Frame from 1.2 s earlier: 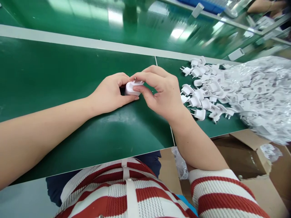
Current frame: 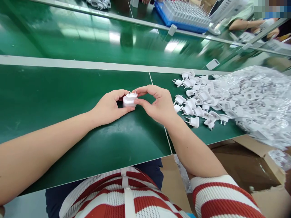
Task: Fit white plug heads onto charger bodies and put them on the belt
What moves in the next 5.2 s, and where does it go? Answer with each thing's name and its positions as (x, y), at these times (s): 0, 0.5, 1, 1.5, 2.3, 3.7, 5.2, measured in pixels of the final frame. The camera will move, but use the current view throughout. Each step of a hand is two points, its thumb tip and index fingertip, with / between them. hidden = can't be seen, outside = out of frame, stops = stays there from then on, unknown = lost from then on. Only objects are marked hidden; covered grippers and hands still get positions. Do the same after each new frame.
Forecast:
white charger body: (130, 103) (130, 97) (102, 66) (74, 36) (74, 36) (74, 36) hidden
white two-pin plug head: (131, 96) (129, 86) (96, 54) (65, 24) hidden hidden hidden
white charger body: (213, 64) (213, 64) (213, 64) (213, 64) (197, 54) (128, 101) (121, 96)
white two-pin plug head: hidden (169, 109) (158, 91) (152, 87) (205, 63) (133, 94) (125, 87)
left hand: (136, 108)/(134, 99) (136, 103)/(130, 93) unknown
right hand: (134, 100)/(133, 94) (165, 115)/(165, 102) (153, 94)/(155, 91) (146, 89)/(149, 82) (194, 61)/(200, 61) (131, 97)/(128, 94) (129, 109)/(131, 82)

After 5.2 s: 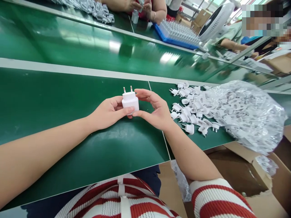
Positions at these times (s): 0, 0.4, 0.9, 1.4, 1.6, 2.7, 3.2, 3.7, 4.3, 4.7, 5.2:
white charger body: (130, 105) (140, 102) (150, 101) (140, 104) (141, 104) hidden (72, 42) hidden hidden hidden hidden
white two-pin plug head: (129, 96) (136, 96) (144, 116) (145, 117) (145, 116) hidden hidden hidden hidden hidden hidden
clear plastic bag of plug heads: (246, 114) (246, 114) (246, 114) (246, 114) (246, 114) (246, 114) (246, 114) (253, 108) (254, 103) (253, 106) (270, 109)
left hand: (138, 109)/(135, 105) (134, 103)/(139, 107) (133, 118)/(145, 95) (134, 120)/(137, 92) (134, 120)/(136, 93) unknown
right hand: (132, 116)/(135, 91) (136, 113)/(143, 93) (148, 103)/(143, 98) (143, 107)/(141, 97) (142, 106)/(138, 97) (134, 100)/(133, 93) (189, 87)/(194, 78) (287, 134)/(282, 137) outside (285, 128)/(279, 130) (215, 111)/(246, 102)

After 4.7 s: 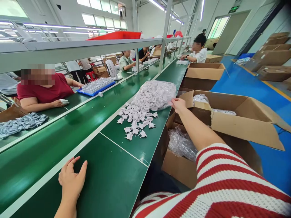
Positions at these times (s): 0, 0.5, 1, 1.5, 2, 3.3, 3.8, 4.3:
right hand: (171, 94)/(172, 95) (147, 111)/(152, 96) (141, 110)/(142, 100) (142, 114)/(139, 108) (142, 100)/(144, 96) unknown

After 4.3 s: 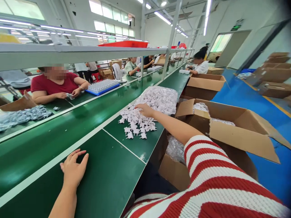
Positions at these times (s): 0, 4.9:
right hand: (139, 111)/(134, 110) (86, 172)/(89, 150)

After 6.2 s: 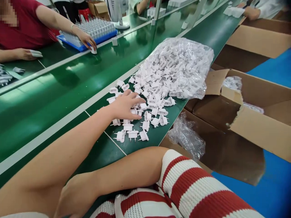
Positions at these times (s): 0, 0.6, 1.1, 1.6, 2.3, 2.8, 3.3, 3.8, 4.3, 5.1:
bunch of loose white plug heads: (130, 109) (105, 138) (99, 143) (93, 144) (101, 144) (103, 148) stops
white two-pin plug head: hidden (103, 103) (103, 103) (103, 103) (103, 103) (103, 103) (103, 103) (103, 103) (91, 119) (84, 126)
left hand: (141, 119)/(146, 102) (105, 156)/(104, 130) (86, 156)/(84, 132) (79, 145)/(78, 139) (85, 152)/(85, 147) (84, 152)/(86, 147) (76, 150)/(77, 144) (104, 115)/(99, 98) (88, 114)/(93, 114) (76, 124)/(86, 122)

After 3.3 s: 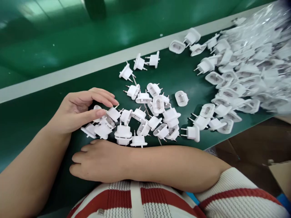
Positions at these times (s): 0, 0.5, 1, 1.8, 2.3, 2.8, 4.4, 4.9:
white two-pin plug head: (154, 60) (154, 60) (134, 76) (119, 83) (121, 86) (128, 96) hidden hidden
handful of white plug heads: (210, 116) (210, 116) (210, 116) (210, 116) (210, 116) (210, 116) (210, 116) (214, 99)
left hand: (109, 112)/(114, 106) (154, 79)/(158, 46) (142, 65)/(141, 71) (112, 74)/(123, 79) (122, 110)/(132, 92) (139, 129)/(145, 99) (286, 129)/outside (233, 125)/(238, 98)
right hand: (82, 164)/(82, 170) (78, 173)/(76, 172) (77, 177)/(79, 172) (79, 168)/(81, 171) (81, 166)/(79, 172) (82, 162)/(75, 172) unknown

